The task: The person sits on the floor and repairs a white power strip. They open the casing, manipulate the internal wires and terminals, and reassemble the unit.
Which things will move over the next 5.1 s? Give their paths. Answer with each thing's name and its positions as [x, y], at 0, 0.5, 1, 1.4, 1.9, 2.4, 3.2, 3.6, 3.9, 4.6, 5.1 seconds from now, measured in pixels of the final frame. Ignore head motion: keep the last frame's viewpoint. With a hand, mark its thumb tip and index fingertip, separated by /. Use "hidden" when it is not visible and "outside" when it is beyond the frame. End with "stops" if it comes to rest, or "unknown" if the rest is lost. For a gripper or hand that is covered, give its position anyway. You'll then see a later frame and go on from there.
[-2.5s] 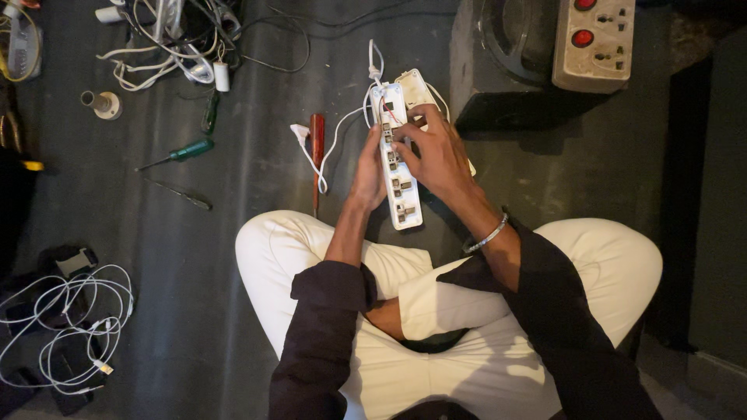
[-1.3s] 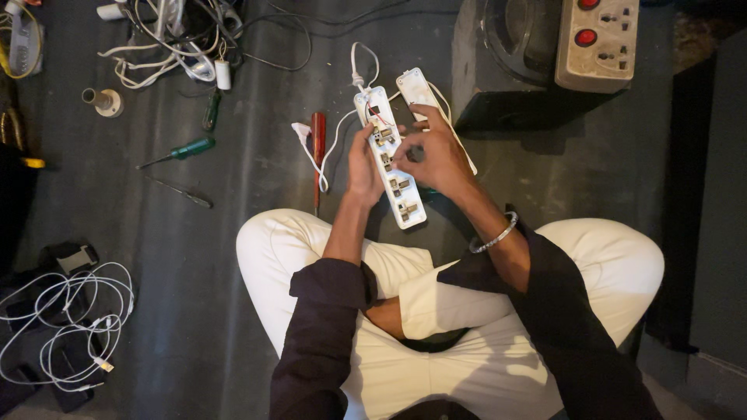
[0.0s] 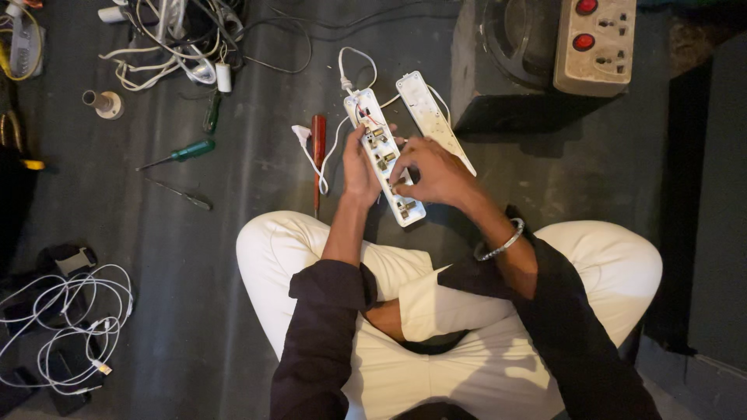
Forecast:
left hand: [359, 127]/[384, 123] [359, 126]/[383, 121] [367, 127]/[393, 127] [367, 126]/[395, 127] [367, 124]/[395, 126] [372, 130]/[392, 123] [364, 130]/[395, 117] [368, 131]/[384, 112] [370, 131]/[382, 108] [379, 137]/[388, 112] [379, 135]/[391, 114]
right hand: [400, 194]/[396, 182] [408, 194]/[407, 183] [386, 156]/[396, 138] [389, 158]/[391, 141] [389, 163]/[386, 149] [387, 163]/[387, 152] [388, 164]/[383, 153] [386, 164]/[381, 151] [388, 163]/[389, 152] [400, 150]/[403, 135] [403, 141]/[402, 134]

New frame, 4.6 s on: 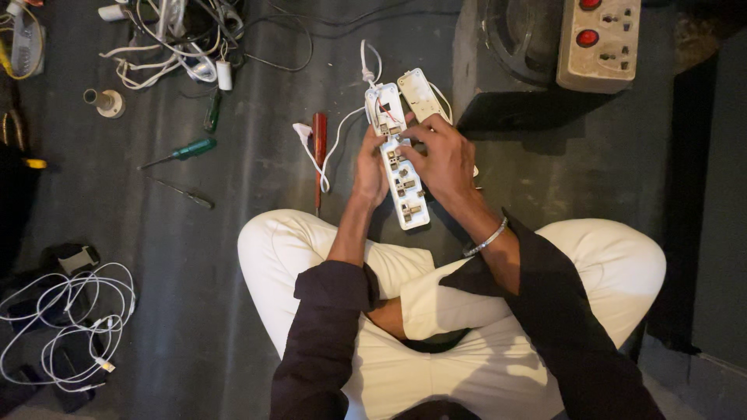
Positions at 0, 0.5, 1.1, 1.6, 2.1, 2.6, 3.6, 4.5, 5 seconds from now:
left hand: [382, 138]/[391, 112] [381, 136]/[394, 114] [380, 133]/[394, 112] [379, 133]/[393, 116] [378, 132]/[392, 113] [380, 132]/[393, 112] [390, 134]/[399, 118] [399, 138]/[406, 123] [399, 137]/[406, 120]
right hand: [402, 150]/[405, 136] [405, 141]/[405, 135] [404, 141]/[406, 132] [400, 143]/[404, 135] [399, 141]/[402, 134] [398, 142]/[402, 136] [413, 131]/[412, 118] [406, 128]/[410, 119] [414, 125]/[415, 116]

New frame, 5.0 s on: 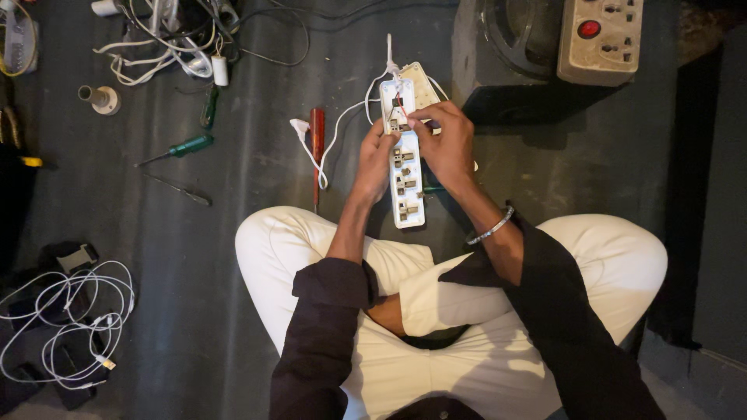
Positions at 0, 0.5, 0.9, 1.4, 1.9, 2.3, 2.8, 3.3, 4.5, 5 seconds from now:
right hand: [412, 123]/[412, 113] [411, 124]/[410, 114] [411, 127]/[406, 117] [411, 127]/[411, 117] [417, 128]/[415, 120] [416, 128]/[412, 124] [414, 134]/[409, 124] stops

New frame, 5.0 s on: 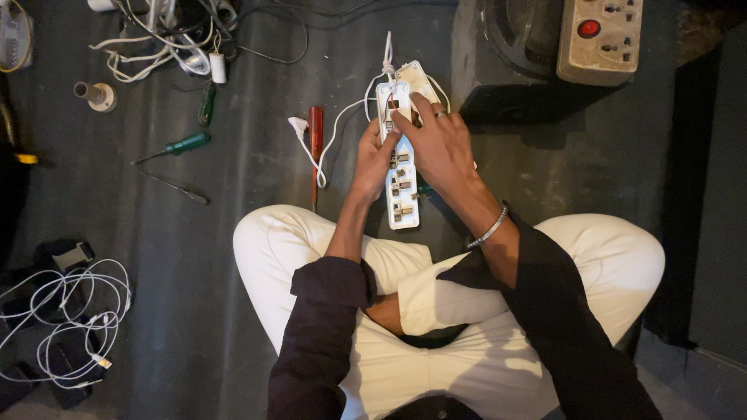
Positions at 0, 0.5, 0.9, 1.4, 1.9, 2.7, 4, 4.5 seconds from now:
left hand: [398, 129]/[401, 120] [398, 129]/[399, 120] [396, 127]/[397, 116] [396, 127]/[390, 109] [396, 127]/[394, 112] [393, 126]/[390, 112] [385, 123]/[382, 110] [373, 120]/[383, 104]
right hand: [412, 135]/[396, 113] [415, 136]/[396, 113] [422, 132]/[403, 108] [416, 138]/[394, 112] [425, 120]/[407, 109] [413, 141]/[404, 120] [404, 137]/[396, 118] [401, 135]/[393, 117]

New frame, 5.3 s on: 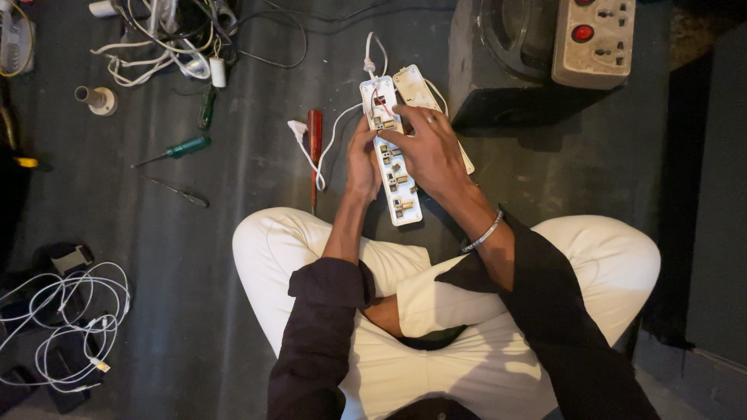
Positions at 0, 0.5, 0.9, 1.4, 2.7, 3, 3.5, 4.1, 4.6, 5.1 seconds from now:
open white power strip: [391, 150] [392, 151] [390, 146] [395, 146] [398, 135] [399, 134] [396, 134] stops
left hand: [372, 130]/[382, 106] [370, 126]/[383, 104] [366, 125]/[381, 102] [379, 132]/[387, 101] [390, 135]/[385, 112] [393, 135]/[386, 112] [389, 134]/[383, 114] stops
right hand: [406, 149]/[381, 131] [402, 147]/[383, 131] [403, 133]/[399, 112] [407, 140]/[405, 134] [405, 140]/[408, 122] [403, 143]/[409, 122] [412, 150]/[411, 137] [408, 146]/[413, 137] [408, 147]/[411, 139] [403, 157]/[406, 146]

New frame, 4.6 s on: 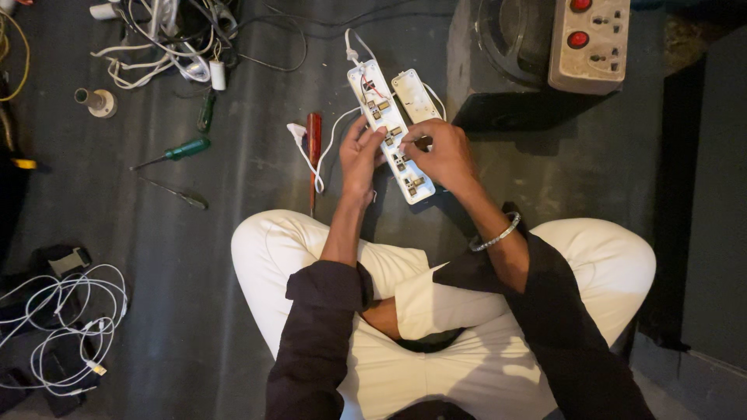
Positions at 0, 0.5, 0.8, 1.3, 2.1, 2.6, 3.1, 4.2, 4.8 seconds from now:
right hand: [405, 148]/[408, 140] [400, 158]/[403, 147] [400, 159]/[403, 149] [403, 156]/[408, 149] [405, 162]/[407, 153] [401, 157]/[408, 149] [398, 159]/[405, 147] [399, 158]/[391, 144] [400, 156]/[393, 143]

